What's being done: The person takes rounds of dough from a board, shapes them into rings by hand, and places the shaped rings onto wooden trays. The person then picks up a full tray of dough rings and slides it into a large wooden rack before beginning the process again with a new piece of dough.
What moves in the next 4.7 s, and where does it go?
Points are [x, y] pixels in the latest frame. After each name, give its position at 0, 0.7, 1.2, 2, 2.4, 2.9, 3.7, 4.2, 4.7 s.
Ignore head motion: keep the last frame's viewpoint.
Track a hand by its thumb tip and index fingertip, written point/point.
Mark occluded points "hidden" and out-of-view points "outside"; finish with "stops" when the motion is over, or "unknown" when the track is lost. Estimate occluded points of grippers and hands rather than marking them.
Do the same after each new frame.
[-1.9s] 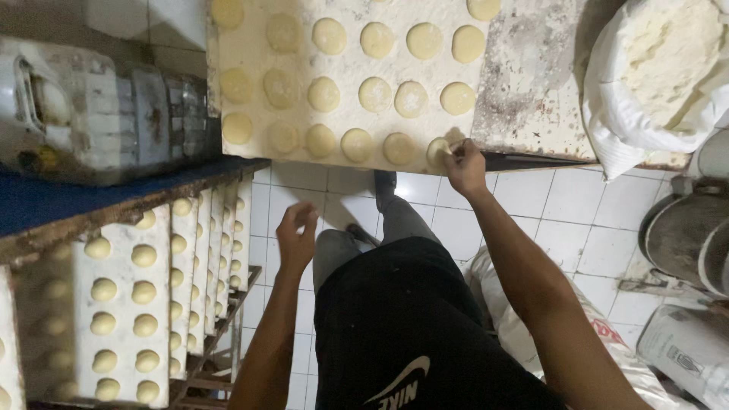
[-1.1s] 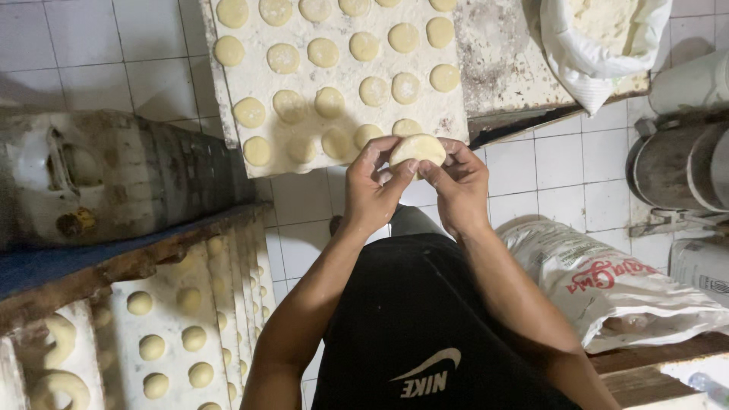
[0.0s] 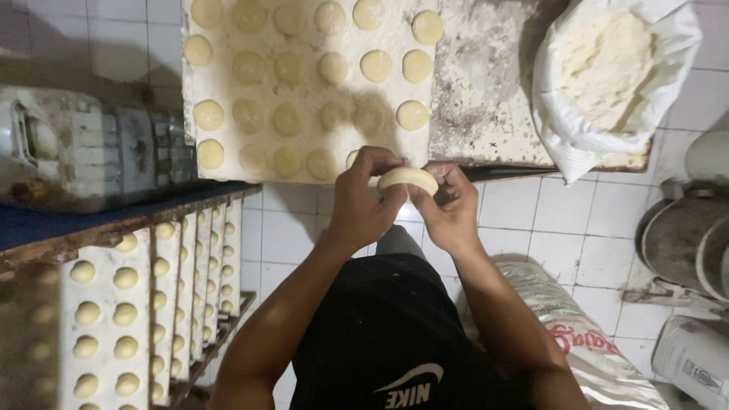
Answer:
pale dough round shaped into a ring: [408, 180] [322, 227] [295, 226] [394, 233] [386, 118] [287, 146] [343, 162] [405, 176] [384, 205]
left hand: [401, 187]/[393, 160] [313, 237]/[312, 231] [285, 238]/[276, 230] [361, 255]/[385, 218] [371, 147]/[378, 98] [247, 132]/[296, 106] [312, 149]/[342, 125] [355, 146]/[387, 138] [335, 207]/[364, 179]
right hand: [412, 183]/[421, 173] [328, 241]/[320, 233] [311, 232]/[308, 221] [445, 235]/[413, 205] [429, 126]/[403, 96] [308, 147]/[315, 124] [395, 159]/[379, 130] [447, 186]/[421, 165] [442, 206]/[413, 186]

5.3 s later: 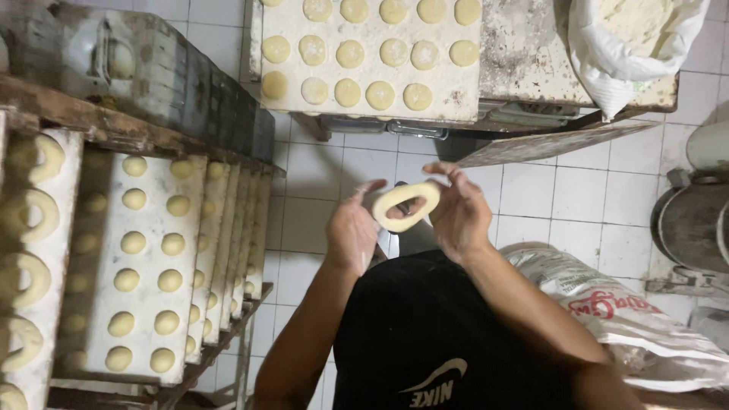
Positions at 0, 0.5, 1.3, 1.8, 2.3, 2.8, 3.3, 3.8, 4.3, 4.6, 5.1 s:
pale dough round shaped into a ring: [406, 206] [420, 181] [447, 117] [385, 120] [374, 113] [430, 113] [446, 122] [407, 147] [400, 179] [385, 193] [385, 154]
left hand: [357, 192]/[384, 183] [383, 158]/[407, 157] [407, 99]/[430, 106] [353, 79]/[384, 89] [335, 81]/[366, 93] [395, 89]/[417, 98] [430, 109]/[435, 97] [369, 102]/[398, 116] [354, 162]/[388, 158] [355, 160]/[382, 161] [349, 107]/[380, 113]
right hand: [444, 188]/[418, 181] [478, 157]/[454, 147] [506, 86]/[473, 85] [432, 93]/[409, 93] [407, 93]/[389, 96] [490, 87]/[461, 88] [507, 100]/[478, 94] [451, 122]/[420, 127] [426, 156]/[405, 152] [436, 155]/[415, 145] [424, 126]/[399, 132]

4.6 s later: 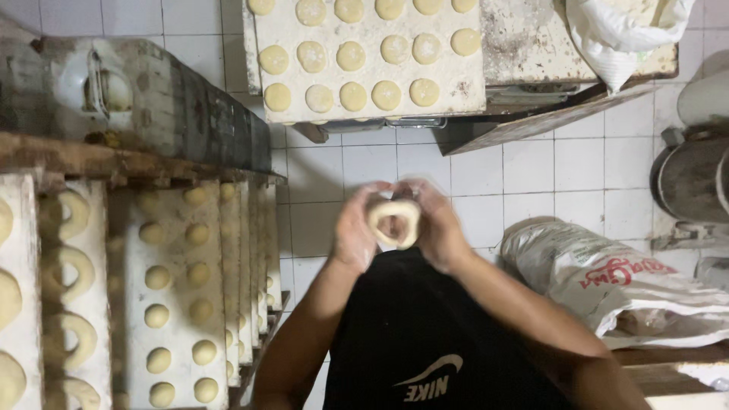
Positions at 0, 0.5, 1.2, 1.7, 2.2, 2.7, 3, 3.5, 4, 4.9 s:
pale dough round shaped into a ring: [394, 223] [390, 182] [382, 124] [378, 126] [409, 119] [450, 132] [469, 125] [451, 174] [445, 231] [463, 206]
left hand: [358, 192]/[386, 187] [345, 139]/[378, 139] [340, 67]/[380, 69] [338, 74]/[371, 85] [361, 75]/[392, 82] [443, 122]/[432, 105] [428, 98]/[457, 101] [404, 157]/[428, 154] [392, 205]/[416, 197] [446, 210]/[443, 203]
right hand: [445, 183]/[419, 171] [427, 151]/[400, 155] [435, 99]/[410, 103] [410, 103]/[383, 113] [443, 96]/[418, 102] [473, 118]/[448, 128] [489, 105]/[464, 115] [470, 148]/[447, 148] [461, 203]/[440, 206] [487, 174]/[470, 169]

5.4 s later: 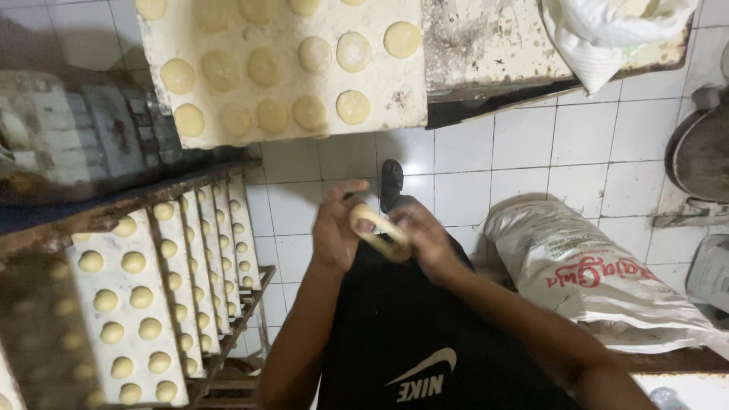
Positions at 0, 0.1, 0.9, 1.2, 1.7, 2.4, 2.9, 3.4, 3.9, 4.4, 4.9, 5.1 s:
pale dough round shaped into a ring: [379, 232] [411, 209] [411, 130] [409, 88] [397, 89] [384, 82] stops
pale dough round shaped into a ring: [353, 107] [353, 107] [353, 107] [353, 107] [353, 107] [345, 102] [298, 165] [297, 162] [340, 182] [296, 238] outside outside
left hand: [331, 190]/[364, 186] [375, 201]/[398, 199] [401, 125]/[402, 109] [385, 98]/[383, 73] [384, 91]/[384, 76] [334, 178]/[323, 157] [310, 171]/[309, 151] [309, 160]/[306, 128] [343, 187]/[335, 162] [304, 236]/[297, 208] [219, 378]/[240, 324] [218, 369]/[245, 331]
right hand: [403, 224]/[392, 215] [441, 183]/[425, 169] [421, 138]/[420, 136] [430, 129]/[440, 124] [400, 125]/[399, 101] [354, 118]/[354, 102] [317, 175]/[323, 156] [333, 172]/[331, 140] [362, 186]/[359, 173] [331, 231]/[329, 208] [269, 376]/[258, 330] [275, 387]/[257, 334]

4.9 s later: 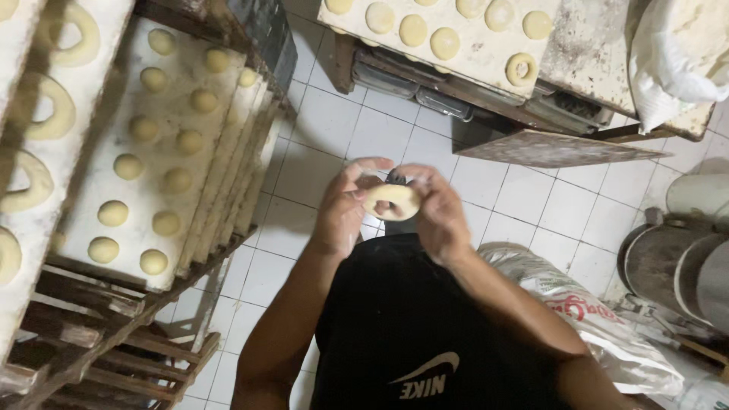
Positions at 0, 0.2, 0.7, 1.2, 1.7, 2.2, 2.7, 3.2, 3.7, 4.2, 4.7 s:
pale dough round shaped into a ring: [391, 202] [385, 205] [405, 149] [430, 86] [448, 42] [403, 40] [406, 43] [460, 57] [492, 64] [477, 128] [447, 153]
left hand: [364, 194]/[388, 164] [357, 191]/[382, 176] [378, 116]/[403, 124] [399, 47]/[423, 68] [418, 18]/[443, 36] [387, 7]/[411, 26] outside/[414, 5] [420, 7]/[446, 34] [454, 31]/[470, 53] [434, 103]/[455, 110] [411, 115]/[441, 127]
right hand: [426, 202]/[403, 175] [437, 208]/[404, 177] [444, 141]/[425, 122] [463, 76]/[444, 71] [511, 30]/[484, 24] [446, 22]/[433, 22] [437, 39]/[422, 45] [500, 54]/[485, 46] [562, 51]/[536, 40] [553, 106]/[521, 91] [496, 126]/[469, 119]

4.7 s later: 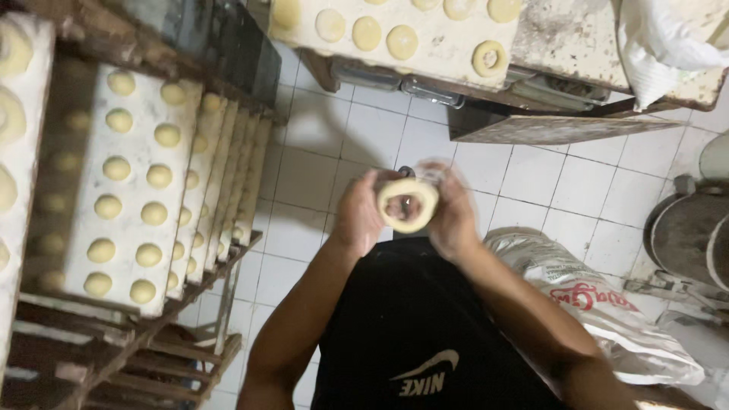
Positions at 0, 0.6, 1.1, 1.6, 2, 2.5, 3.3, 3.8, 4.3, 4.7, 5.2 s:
pale dough round shaped into a ring: [407, 205] [446, 152] [428, 102] [395, 87] [391, 98] [420, 93] [409, 78] [391, 90] [398, 98] [388, 91] [386, 119]
left hand: [368, 172]/[400, 177] [392, 130]/[428, 129] [382, 72]/[413, 86] [363, 55]/[390, 81] [353, 45]/[381, 59] [386, 44]/[401, 60] [388, 32]/[402, 52] [370, 46]/[380, 62] [374, 71]/[378, 86] [384, 52]/[394, 65] [379, 110]/[379, 109]
right hand: [447, 179]/[425, 169] [514, 121]/[485, 110] [510, 72]/[481, 59] [457, 54]/[440, 48] [436, 86]/[424, 85] [467, 80]/[446, 84] [464, 75]/[445, 77] [436, 93]/[431, 87] [434, 95]/[437, 86] [393, 92]/[396, 86] [396, 120]/[394, 120]

